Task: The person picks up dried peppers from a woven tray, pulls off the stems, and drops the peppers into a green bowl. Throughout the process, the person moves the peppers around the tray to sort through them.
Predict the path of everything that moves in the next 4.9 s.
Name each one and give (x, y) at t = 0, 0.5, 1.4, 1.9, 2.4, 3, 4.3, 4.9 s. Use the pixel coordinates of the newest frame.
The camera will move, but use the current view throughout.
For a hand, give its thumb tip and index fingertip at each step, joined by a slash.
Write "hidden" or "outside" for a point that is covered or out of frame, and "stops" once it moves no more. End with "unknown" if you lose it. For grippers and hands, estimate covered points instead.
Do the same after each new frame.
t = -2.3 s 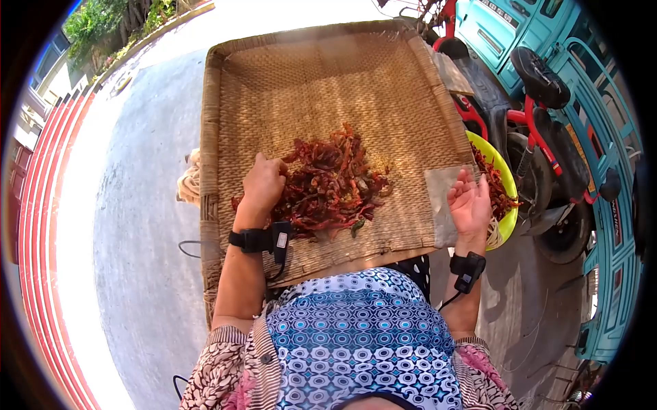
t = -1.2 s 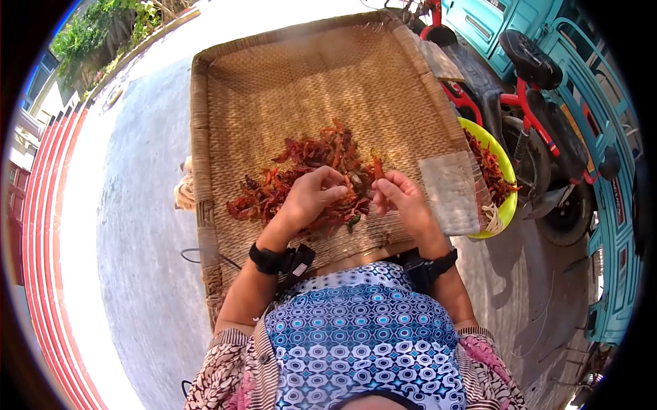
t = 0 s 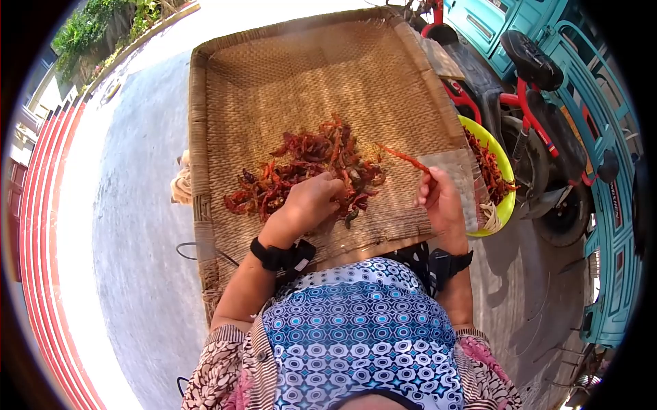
dried red pepper: hidden hidden hidden hidden hidden hidden (352, 184) (367, 183)
left hand: (335, 205)/(341, 193) (349, 200)/(347, 196) (355, 197)/(355, 192) (358, 202)/(357, 197) (364, 203)/(361, 200) (297, 166)/(300, 165) (335, 192)/(338, 182) (346, 188)/(349, 177)
right hand: (435, 168)/(426, 180) (373, 197)/(371, 205) (370, 194)/(371, 198) (495, 163)/(479, 155) (372, 199)/(373, 202) (449, 165)/(438, 163) (359, 192)/(357, 186) (377, 185)/(367, 190)

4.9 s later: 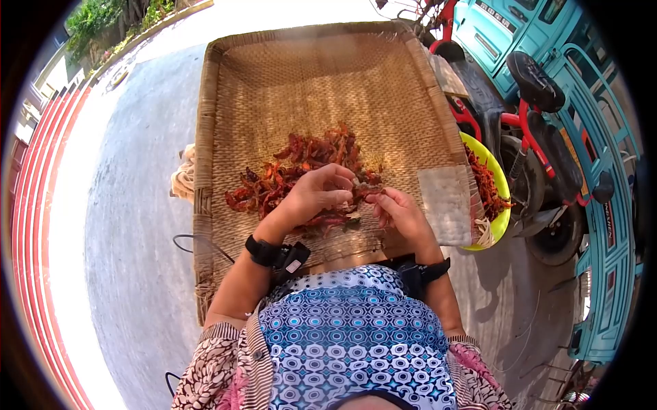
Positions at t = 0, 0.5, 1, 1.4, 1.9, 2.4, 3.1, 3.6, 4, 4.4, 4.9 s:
slim red pepper: hidden hidden (352, 214) (360, 202) hidden hidden hidden hidden hidden hidden hidden
dark red dried pepper: hidden hidden hidden hidden hidden hidden hidden hidden (355, 200) (422, 167) hidden
left hand: (349, 193)/(352, 183) (320, 215)/(320, 207) (351, 209)/(348, 198) (349, 216)/(348, 211) (313, 191)/(315, 179) (340, 186)/(339, 190) (346, 186)/(346, 189) (334, 213)/(337, 203) (350, 196)/(344, 193) (339, 196)/(338, 187) (355, 193)/(353, 190)
right hand: (378, 193)/(368, 197) (439, 177)/(429, 173) (354, 207)/(351, 221) (378, 194)/(369, 206) (483, 175)/(472, 166) (356, 191)/(352, 189) (380, 192)/(374, 197) (469, 176)/(456, 171) (362, 204)/(359, 209) (428, 173)/(415, 179) (371, 196)/(366, 197)

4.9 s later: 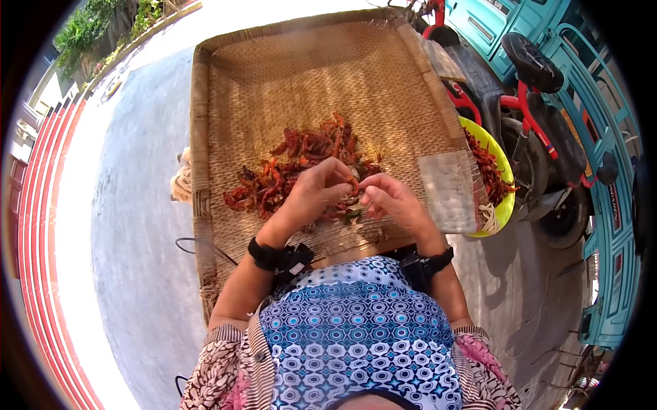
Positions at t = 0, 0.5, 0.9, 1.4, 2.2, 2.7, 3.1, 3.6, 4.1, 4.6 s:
dried red pepper: (355, 188) (406, 173) hidden hidden hidden hidden hidden hidden hidden hidden
dried red pepper: hidden hidden hidden hidden hidden (362, 181) (486, 147) hidden hidden hidden
small dark green pepper: (351, 214) (351, 214) (351, 214) (351, 214) (351, 214) (351, 214) (351, 214) (360, 205) (428, 162) hidden
bright red pepper: hidden hidden hidden hidden hidden hidden hidden hidden (347, 215) (362, 193)
left hand: (353, 185)/(350, 182) (338, 173)/(335, 167) (305, 148)/(297, 145) (342, 186)/(339, 182) (338, 173)/(337, 165) (354, 185)/(351, 181) (340, 212)/(342, 201) (354, 205)/(353, 197) (350, 199)/(349, 193) (352, 197)/(350, 194)
right hand: (370, 187)/(365, 189) (411, 168)/(403, 176) (447, 164)/(439, 159) (356, 179)/(354, 182) (473, 160)/(461, 156) (366, 186)/(366, 188) (481, 158)/(469, 152) (365, 204)/(364, 204) (438, 166)/(431, 172) (393, 185)/(386, 186)

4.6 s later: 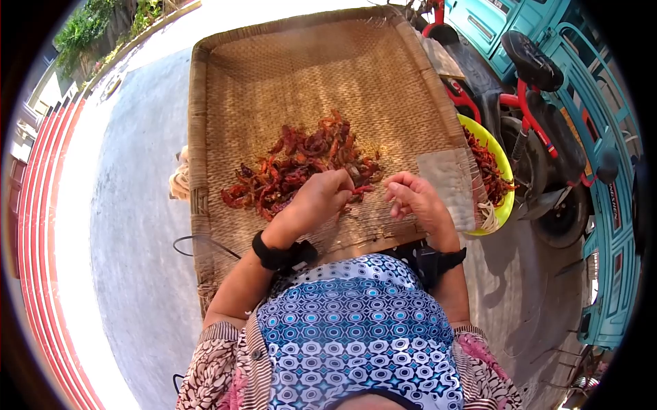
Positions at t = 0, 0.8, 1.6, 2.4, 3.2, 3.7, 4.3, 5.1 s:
small curved red pepper: hidden hidden hidden (350, 176) (427, 148) (427, 148) hidden hidden
left hand: (351, 195)/(349, 192) (342, 198)/(342, 193) (311, 175)/(313, 162) (333, 177)/(333, 174) (328, 199)/(334, 189) (334, 198)/(335, 190) (369, 174)/(367, 172) (353, 159)/(353, 167)
right hand: (392, 183)/(385, 184) (485, 148)/(468, 147) (463, 152)/(450, 156) (355, 184)/(350, 181) (471, 148)/(486, 144) (459, 174)/(469, 169) (429, 171)/(434, 170) (360, 184)/(363, 191)

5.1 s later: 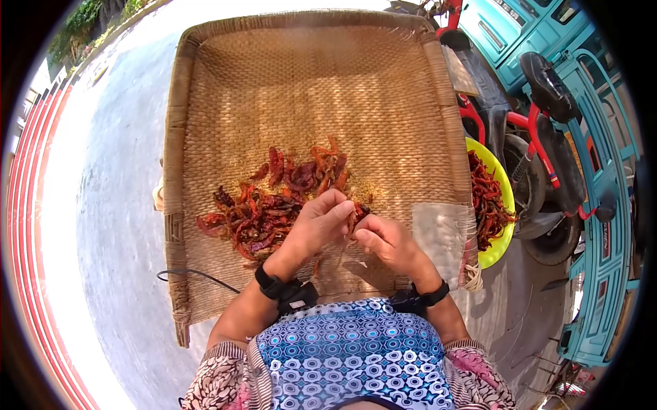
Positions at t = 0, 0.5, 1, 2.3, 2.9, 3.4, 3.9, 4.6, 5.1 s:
thin brownish pepper: (351, 225) (424, 200) hidden hidden hidden hidden hidden hidden hidden
orange-red dried pepper: hidden hidden hidden (355, 202) (471, 170) hidden hidden hidden hidden
left hand: (352, 205)/(351, 212) (341, 204)/(336, 199) (339, 204)/(332, 202) (330, 169)/(326, 169) (339, 173)/(341, 164) (338, 212)/(361, 195) (314, 185)/(318, 177) (346, 217)/(347, 208) (274, 181)/(264, 177)
right hand: (358, 233)/(360, 237) (452, 187)/(438, 199) (398, 199)/(388, 205) (366, 204)/(361, 207) (476, 182)/(459, 180) (386, 196)/(381, 206) (492, 189)/(477, 181) (358, 221)/(354, 227) (492, 189)/(481, 180)

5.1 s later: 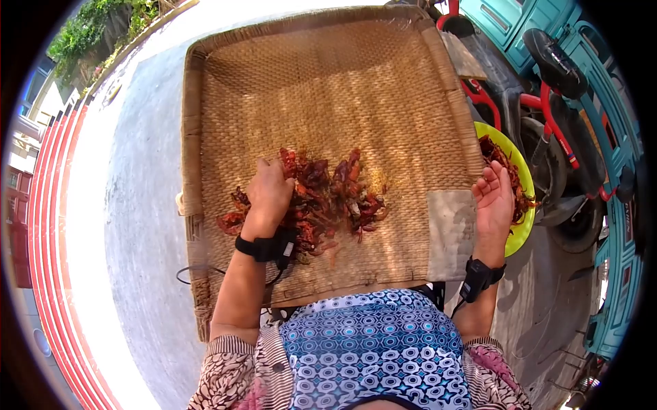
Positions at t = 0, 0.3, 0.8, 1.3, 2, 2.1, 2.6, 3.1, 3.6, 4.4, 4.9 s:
broad red pepper: hidden (304, 162) (346, 203) (366, 209) hidden hidden hidden hidden hidden hidden hidden
dried red pepper: hidden hidden hidden hidden hidden (343, 193) (460, 161) hidden hidden hidden hidden
dried red pepper: hidden hidden hidden (354, 162) (354, 162) (354, 162) (354, 162) (360, 171) (431, 163) hidden hidden
left hand: (288, 178)/(279, 174) (304, 182)/(295, 177) (340, 214)/(340, 213) (357, 223)/(355, 221) (318, 190)/(315, 184) (332, 197)/(329, 192) (345, 184)/(345, 173) (347, 192)/(357, 174) (341, 185)/(342, 178) (359, 173)/(357, 179) (361, 177)/(355, 173)
right hand: (506, 170)/(494, 162) (403, 188)/(395, 187) (354, 212)/(350, 190) (375, 202)/(371, 204) (440, 175)/(433, 172) (392, 190)/(385, 191) (469, 164)/(455, 166) (415, 176)/(408, 176) (444, 166)/(436, 168) (371, 203)/(367, 207) (504, 176)/(493, 171)

